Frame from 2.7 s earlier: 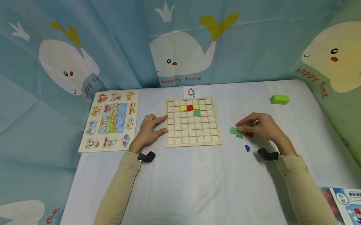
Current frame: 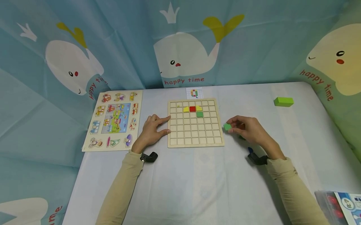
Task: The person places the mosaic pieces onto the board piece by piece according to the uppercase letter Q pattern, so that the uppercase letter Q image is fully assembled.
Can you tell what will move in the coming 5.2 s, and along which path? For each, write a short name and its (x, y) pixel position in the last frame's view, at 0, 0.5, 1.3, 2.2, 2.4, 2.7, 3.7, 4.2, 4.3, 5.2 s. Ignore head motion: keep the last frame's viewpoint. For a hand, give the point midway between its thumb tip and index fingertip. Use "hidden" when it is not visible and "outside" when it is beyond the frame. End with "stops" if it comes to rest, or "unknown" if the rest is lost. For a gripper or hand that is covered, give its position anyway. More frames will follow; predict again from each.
green square mosaic tile: (227, 127) (221, 123) (207, 120) (202, 120) stops
right hand: (236, 128) (228, 123) (216, 121) (211, 120) (210, 121) (209, 121) (209, 121) (226, 119) (232, 118) (257, 122)

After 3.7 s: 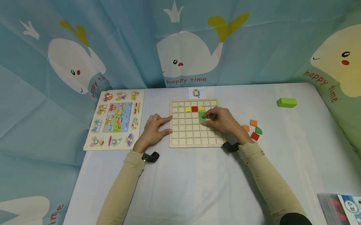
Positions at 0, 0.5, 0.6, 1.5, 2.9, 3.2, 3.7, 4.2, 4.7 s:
orange square mosaic tile: (253, 123) (253, 123) (253, 123) (253, 123) (252, 122) (252, 122) (253, 123) (251, 119) (239, 115)
right hand: (211, 121) (228, 119) (234, 119) (259, 122) (259, 124) (259, 122) (257, 123) (257, 121) (245, 116)

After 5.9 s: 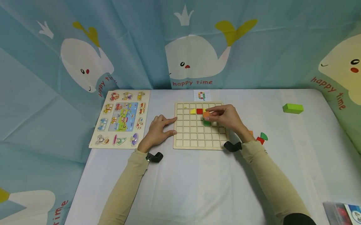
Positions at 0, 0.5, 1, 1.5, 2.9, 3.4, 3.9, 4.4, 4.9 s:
orange square mosaic tile: (206, 114) (198, 116) (194, 116) stops
right hand: (213, 115) (205, 116) (202, 116) (200, 117) (202, 117) (220, 113) (246, 122) (257, 133) (259, 135)

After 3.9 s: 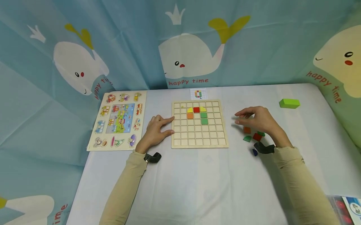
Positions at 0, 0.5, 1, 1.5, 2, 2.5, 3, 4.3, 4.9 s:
orange square mosaic tile: (247, 130) (247, 130) (247, 131) (247, 131) (247, 131) (248, 131) (248, 131) (226, 119) (209, 118)
right hand: (243, 119) (254, 130) (256, 131) (256, 132) (256, 133) (257, 133) (257, 132) (233, 119) (216, 119)

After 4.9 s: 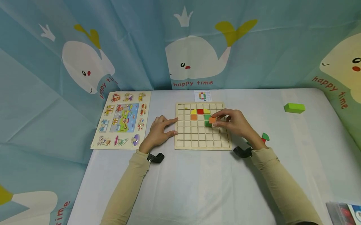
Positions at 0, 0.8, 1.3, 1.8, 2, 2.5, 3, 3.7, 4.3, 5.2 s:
orange square mosaic tile: (213, 120) (197, 123) stops
right hand: (220, 121) (204, 124) (202, 124) (202, 123) (202, 124) (221, 123) (246, 135) (270, 138) stops

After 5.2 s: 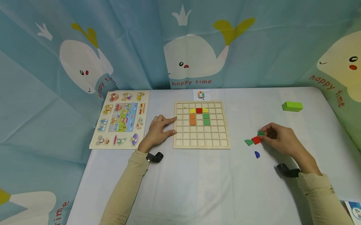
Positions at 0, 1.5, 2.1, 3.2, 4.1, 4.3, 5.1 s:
green quarter-circle mosaic tile: (261, 133) (241, 125) (232, 122) (202, 123) (194, 128) stops
right hand: (269, 136) (251, 123) (240, 124) (210, 125) (201, 130) stops

